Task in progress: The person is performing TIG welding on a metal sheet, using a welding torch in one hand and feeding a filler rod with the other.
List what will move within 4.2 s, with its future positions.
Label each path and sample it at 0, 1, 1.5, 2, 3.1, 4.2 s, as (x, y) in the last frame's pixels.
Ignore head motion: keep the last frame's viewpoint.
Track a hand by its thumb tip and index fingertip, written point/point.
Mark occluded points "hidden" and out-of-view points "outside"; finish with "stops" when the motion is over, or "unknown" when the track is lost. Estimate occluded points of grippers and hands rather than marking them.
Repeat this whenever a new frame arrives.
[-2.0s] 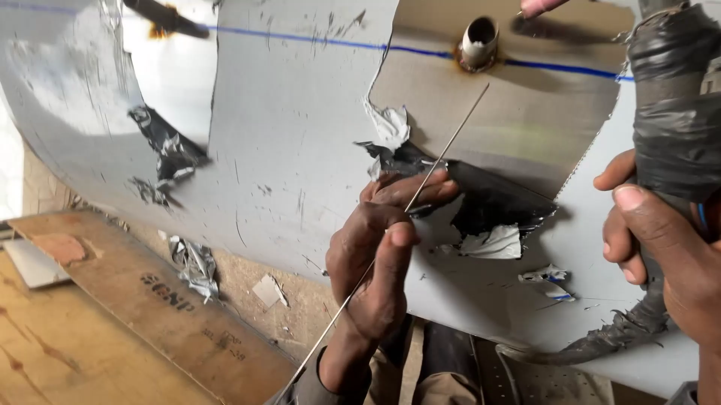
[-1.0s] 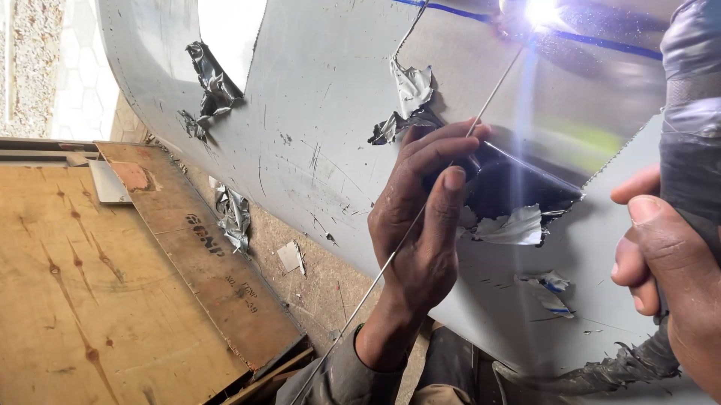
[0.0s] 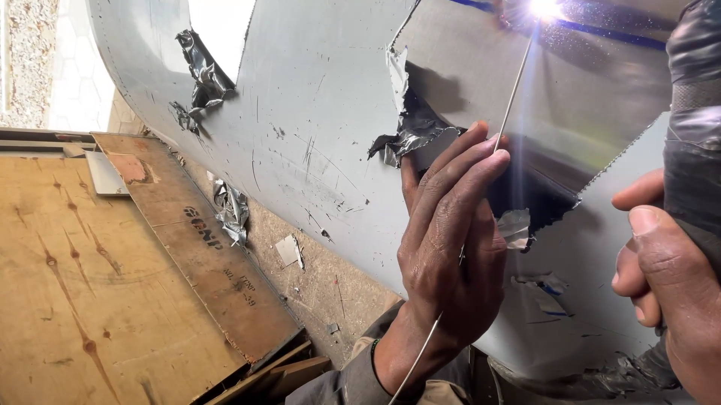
thin metal filler rod: (462, 254) (466, 257) (455, 252) (450, 249) (446, 248) (438, 247)
left hand: (471, 205)/(504, 162) (475, 205)/(508, 156) (466, 204)/(498, 156) (463, 199)/(496, 156) (456, 194)/(493, 154) (454, 201)/(483, 151)

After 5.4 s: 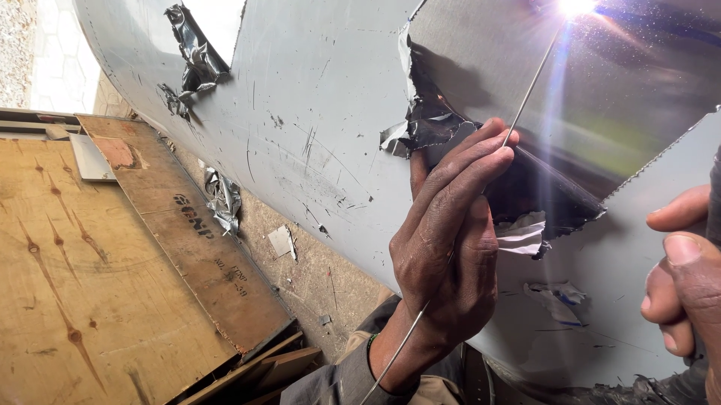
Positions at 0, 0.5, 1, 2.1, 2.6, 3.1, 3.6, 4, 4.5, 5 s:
thin metal filler rod: (449, 256) (441, 252) (429, 246) (345, 221) (333, 195) (325, 183) (301, 181) (282, 178) (257, 143) (230, 129)
black tape-wrapped TIG welding torch: (715, 197) (715, 199) hidden hidden (702, 231) (695, 244) (685, 232) (670, 232) (641, 235) (632, 220)
left hand: (473, 207)/(507, 154) (461, 203)/(498, 153) (451, 196)/(488, 154) (391, 174)/(428, 135) (377, 155)/(416, 121) (369, 147)/(407, 107) (357, 130)/(388, 120) (355, 124)/(381, 105) (305, 108)/(368, 82) (301, 81)/(346, 68)
right hand: (687, 241)/(661, 222) (690, 236)/(660, 225) (691, 241)/(663, 228) (681, 248)/(660, 235) (664, 261)/(643, 242) (655, 262)/(634, 248) (637, 256)/(621, 243) (620, 255)/(604, 243) (590, 257)/(582, 242) (566, 248)/(556, 233)

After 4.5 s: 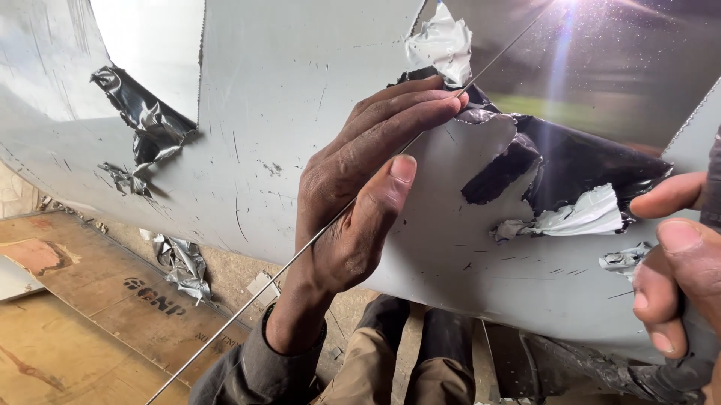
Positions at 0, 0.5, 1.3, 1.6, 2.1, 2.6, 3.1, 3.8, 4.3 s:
thin metal filler rod: (338, 216) (293, 209) (272, 215) (269, 200) (262, 191) (249, 181) (259, 174) (232, 144) (221, 140)
black tape-wrapped TIG welding torch: (712, 186) (714, 175) (714, 179) (698, 180) (672, 192) (659, 196) (656, 197) (651, 199) (643, 197)
left hand: (405, 160)/(452, 109) (378, 129)/(429, 101) (381, 128)/(435, 80) (375, 121)/(423, 88) (363, 115)/(409, 101) (326, 135)/(414, 87) (355, 118)/(425, 93) (331, 91)/(403, 76) (327, 79)/(408, 57)
right hand: (671, 221)/(643, 208) (657, 221)/(625, 207) (652, 227)/(618, 201) (637, 225)/(617, 198) (613, 229)/(592, 205) (588, 236)/(566, 213) (580, 236)/(559, 218) (587, 228)/(572, 206) (571, 243)/(555, 208)

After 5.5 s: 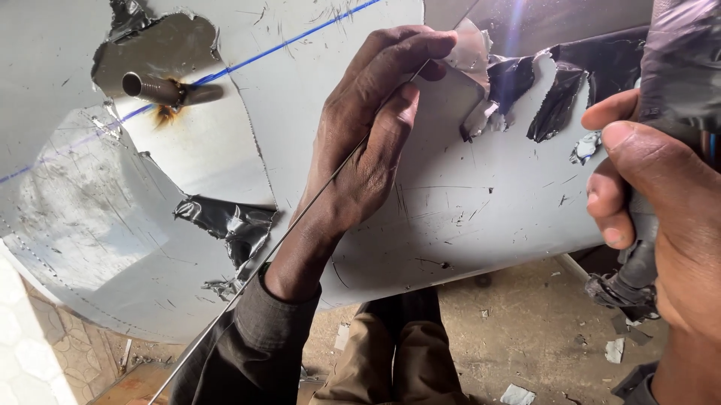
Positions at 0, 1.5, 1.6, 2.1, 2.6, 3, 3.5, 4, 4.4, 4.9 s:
thin metal filler rod: (329, 182) (330, 167) (329, 166) (295, 164) (267, 169) (244, 155) (252, 151) (236, 144) (221, 123) (181, 96)
black tape-wrapped TIG welding torch: (682, 84) (699, 66) (695, 65) (675, 65) (640, 84) (621, 92) (615, 93) (612, 87) (602, 89) (582, 92)
left hand: (408, 85)/(452, 49) (408, 76)/(452, 38) (413, 66)/(454, 38) (386, 67)/(430, 44) (366, 67)/(410, 49) (353, 62)/(386, 42) (361, 55)/(403, 36) (352, 48)/(391, 28) (330, 30)/(384, 8) (311, 19)/(347, 1)
right hand: (621, 131)/(594, 125) (629, 117)/(595, 118) (627, 120)/(599, 123) (609, 123)/(582, 129) (572, 131)/(558, 133) (555, 138)/(545, 136) (550, 134)/(544, 128) (550, 130)/(546, 126) (531, 131)/(523, 132) (516, 137)/(506, 132)

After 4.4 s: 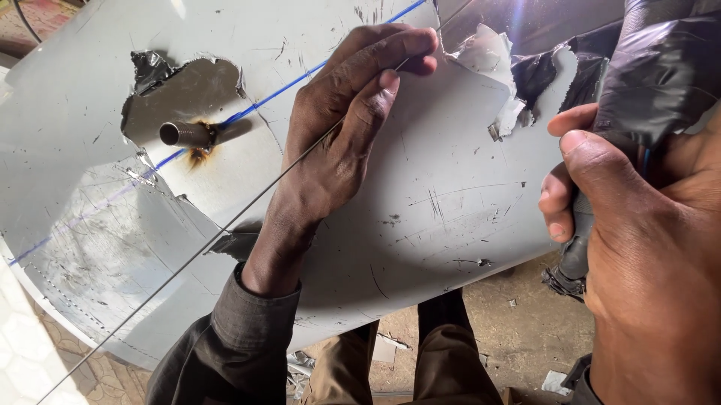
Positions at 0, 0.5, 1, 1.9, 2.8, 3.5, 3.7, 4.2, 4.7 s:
thin metal filler rod: (288, 169) (247, 149) (216, 168) (230, 137) (175, 74) (182, 71) stops
black tape-wrapped TIG welding torch: (651, 88) (629, 93) (597, 117) (601, 105) (569, 114) (554, 108) (548, 108) (538, 105) (520, 102)
left hand: (387, 71)/(432, 43) (363, 62)/(395, 41) (329, 72)/(377, 48) (338, 51)/(383, 31) (308, 6)/outside (310, 8)/outside (314, 8)/outside (313, 2)/outside (308, 2)/outside
right hand: (581, 134)/(572, 136) (564, 141)/(553, 138) (544, 147)/(530, 149) (538, 138)/(523, 138) (512, 139)/(494, 131) (495, 131)/(486, 130) (488, 133)/(488, 130) (477, 129)/(494, 127) (464, 128)/(486, 128)

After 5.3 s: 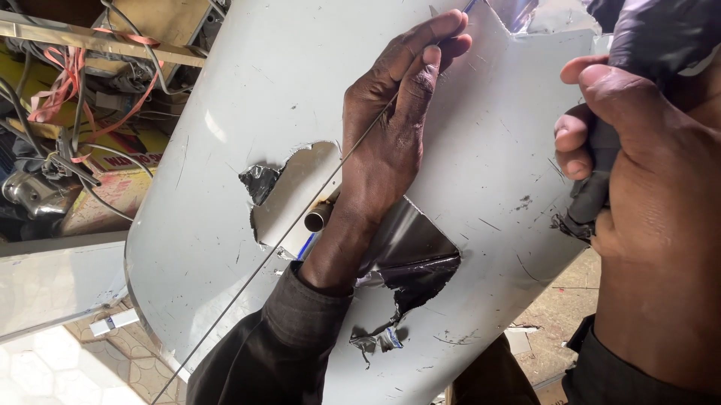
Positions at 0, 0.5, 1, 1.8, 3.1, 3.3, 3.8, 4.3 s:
thin metal filler rod: (335, 173) (328, 173) (328, 166) (315, 157) (305, 146) (309, 143) (309, 139) (306, 134)
black tape-wrapped TIG welding torch: (653, 39) (676, 23) (668, 27) (636, 31) (601, 26) (592, 25) (582, 25) (576, 21)
left hand: (428, 52)/(456, 21) (435, 47)/(460, 15) (430, 39)/(459, 9) (410, 34)/(440, 6) (402, 21)/(435, 4) (404, 21)/(433, 1) (402, 15)/outside (396, 12)/outside
right hand: (597, 76)/(606, 69) (611, 71)/outside (597, 74)/outside (575, 70)/(625, 32) (539, 68)/outside (532, 67)/outside (524, 66)/(579, 21) (514, 65)/(570, 21)

